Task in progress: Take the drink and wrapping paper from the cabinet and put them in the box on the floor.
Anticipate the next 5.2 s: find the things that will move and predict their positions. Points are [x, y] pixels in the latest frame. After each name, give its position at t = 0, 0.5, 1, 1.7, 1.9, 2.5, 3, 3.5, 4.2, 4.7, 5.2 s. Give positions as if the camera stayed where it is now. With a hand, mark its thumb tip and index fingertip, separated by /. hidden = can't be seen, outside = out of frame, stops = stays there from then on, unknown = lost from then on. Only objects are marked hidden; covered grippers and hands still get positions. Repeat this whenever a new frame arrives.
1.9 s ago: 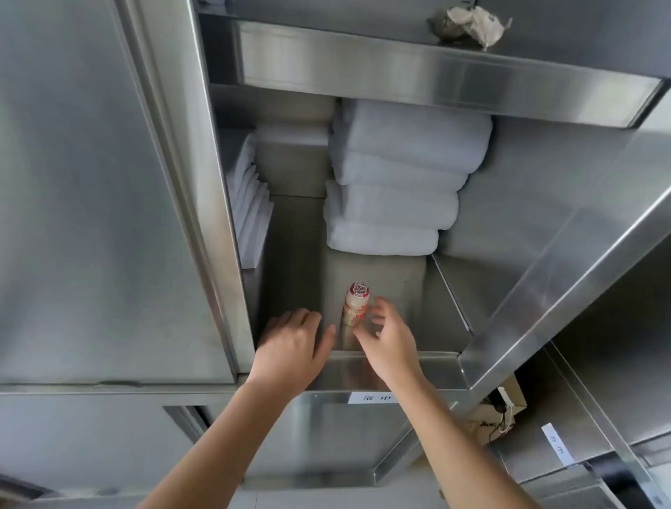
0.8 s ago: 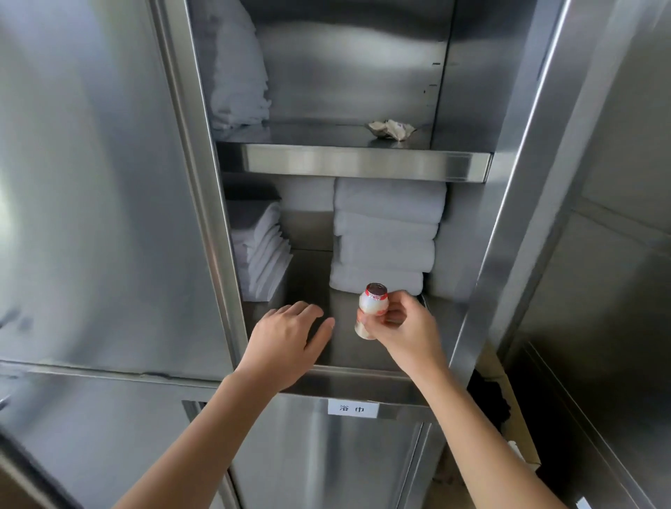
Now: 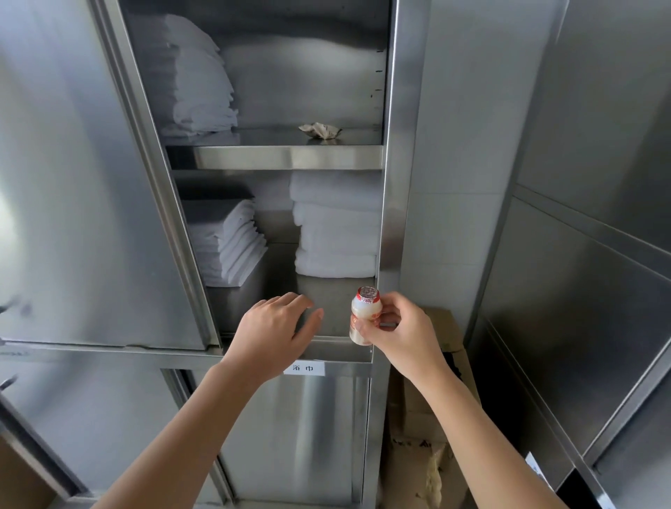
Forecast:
small drink bottle with red cap: [365, 315] [351, 222] [328, 192] [322, 194] [323, 198] [331, 215] [346, 254] [325, 396] [243, 403] [116, 410] outside
crumpled snack wrapper: [321, 130] [321, 130] [321, 130] [327, 134] [324, 136] [310, 141] [303, 214] [285, 394] [193, 416] [48, 460] outside
left hand: [317, 309]/[310, 313] [313, 208]/[310, 215] [299, 122]/[299, 124] [320, 134]/[313, 133] [318, 133]/[312, 129] [298, 155]/[305, 131] [300, 222]/[297, 210] [285, 406]/[282, 396] [184, 427]/[181, 421] [46, 467]/[39, 460] outside
right hand: [354, 324]/[367, 308] [343, 231]/[354, 215] [319, 199]/[328, 187] [317, 201]/[323, 191] [317, 204]/[324, 194] [323, 222]/[332, 210] [336, 262]/[347, 249] [318, 406]/[326, 387] [239, 415]/[246, 397] [112, 425]/[116, 409] outside

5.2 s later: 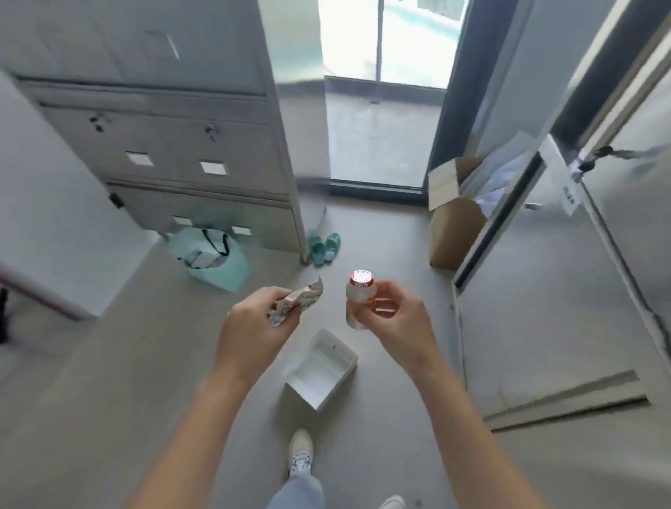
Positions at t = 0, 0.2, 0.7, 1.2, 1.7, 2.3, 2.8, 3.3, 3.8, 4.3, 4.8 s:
small drink bottle with red cap: [360, 298] [247, 294] [93, 259] [157, 238] [276, 302] [310, 353] [309, 332] [311, 336] [306, 361] [301, 374] [300, 370]
crumpled snack wrapper: [297, 300] [188, 307] [49, 283] [114, 268] [233, 322] [284, 356] [288, 331] [288, 349] [284, 363] [280, 373] [284, 351]
left hand: [298, 308]/[296, 302] [196, 315]/[190, 308] [59, 293]/[51, 290] [119, 278]/[115, 272] [234, 329]/[231, 323] [284, 360]/[282, 357] [288, 335]/[287, 333] [290, 353]/[288, 351] [286, 367]/[284, 366] [281, 376]/[279, 376] [286, 354]/[283, 354]
right hand: [352, 308]/[358, 294] [252, 301]/[254, 293] [118, 271]/[119, 259] [170, 254]/[172, 244] [276, 311]/[276, 302] [308, 359]/[309, 352] [309, 334]/[310, 330] [311, 340]/[313, 335] [305, 365]/[310, 362] [301, 376]/[305, 375] [301, 345]/[303, 343]

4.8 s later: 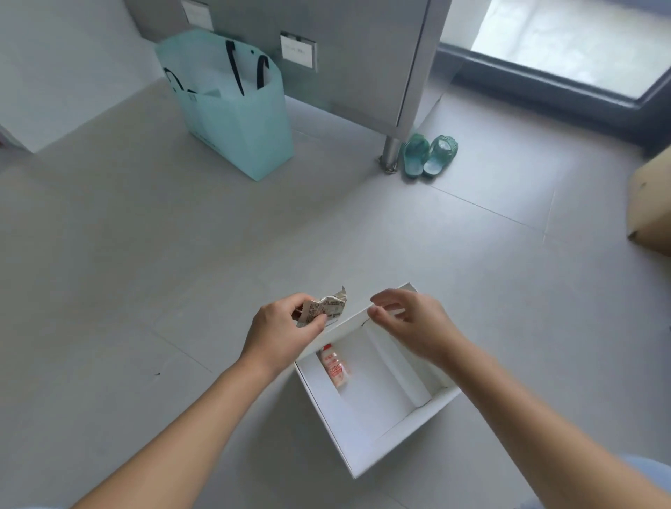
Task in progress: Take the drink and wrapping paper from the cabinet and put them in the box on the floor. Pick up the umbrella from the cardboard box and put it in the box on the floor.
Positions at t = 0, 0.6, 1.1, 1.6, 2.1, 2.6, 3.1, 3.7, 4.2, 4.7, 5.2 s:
crumpled snack wrapper: [322, 307] [374, 344] [374, 363] [374, 363] [374, 363] [370, 362] [382, 369] [382, 369] hidden hidden hidden
left hand: [323, 318]/[318, 314] [370, 348]/[361, 346] [373, 345]/[365, 342] [353, 345]/[350, 347] [365, 367]/[362, 359] [367, 378]/[361, 363] [362, 339]/[359, 326] [393, 118]/[357, 138] unknown
right hand: [370, 308]/[371, 304] [399, 322]/[395, 314] [407, 323]/[406, 319] [392, 325]/[393, 320] [394, 327]/[396, 324] [414, 338]/[412, 334] [390, 319]/[387, 314] [474, 126]/[462, 114] unknown

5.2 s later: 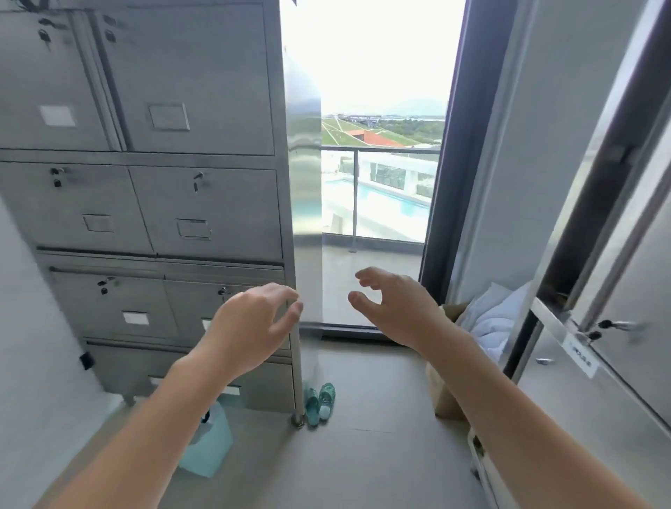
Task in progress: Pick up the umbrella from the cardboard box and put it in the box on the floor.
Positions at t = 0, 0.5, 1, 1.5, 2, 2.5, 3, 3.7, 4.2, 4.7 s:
left hand: [299, 302]/[299, 298] [411, 299]/[417, 297] outside unknown
right hand: [352, 291]/[356, 275] [476, 312]/[498, 294] outside unknown

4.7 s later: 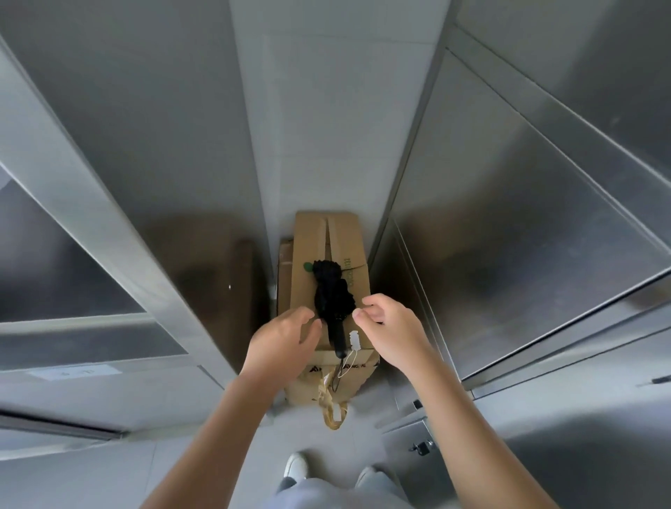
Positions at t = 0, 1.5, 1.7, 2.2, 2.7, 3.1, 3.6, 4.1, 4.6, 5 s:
black folded umbrella: [333, 301] [328, 294] [331, 297] [341, 315] [370, 324] [387, 339] [367, 458] outside hidden hidden
left hand: [317, 319]/[316, 316] [311, 291]/[309, 289] [313, 296]/[313, 298] [315, 313]/[315, 314] [335, 319]/[337, 318] [345, 344]/[343, 338] [300, 501]/[292, 493] outside unknown
right hand: [357, 309]/[362, 298] [317, 271]/[331, 279] [316, 284]/[334, 298] [333, 310]/[344, 317] [362, 327]/[372, 320] [378, 345]/[391, 336] [355, 467]/[357, 426] outside unknown

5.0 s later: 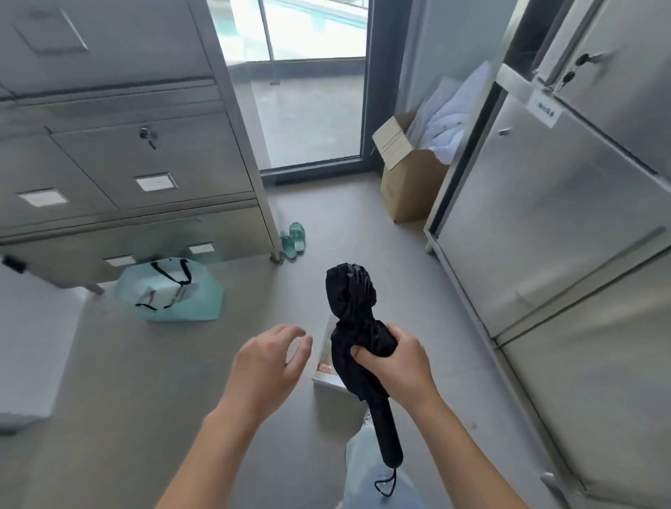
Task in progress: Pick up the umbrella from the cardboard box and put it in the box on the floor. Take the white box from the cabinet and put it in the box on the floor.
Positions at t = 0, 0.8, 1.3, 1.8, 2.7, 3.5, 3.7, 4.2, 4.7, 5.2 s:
black folded umbrella: [363, 348] [339, 323] [341, 361] [350, 351] [348, 346] [359, 281] [359, 281] hidden hidden hidden
left hand: [308, 338]/[306, 342] [313, 302]/[312, 304] [322, 340]/[320, 339] [328, 338]/[327, 338] [328, 334]/[327, 335] [362, 188]/[361, 194] [372, 116]/[369, 126] outside/[397, 16] outside/[368, 2] outside/[377, 11]
right hand: [353, 350]/[367, 345] [334, 317]/[341, 321] [339, 355]/[344, 360] [351, 347]/[353, 352] [348, 345]/[358, 345] [392, 203]/[402, 201] [413, 126]/[427, 123] [444, 13]/[458, 13] outside [408, 4]/[419, 6]

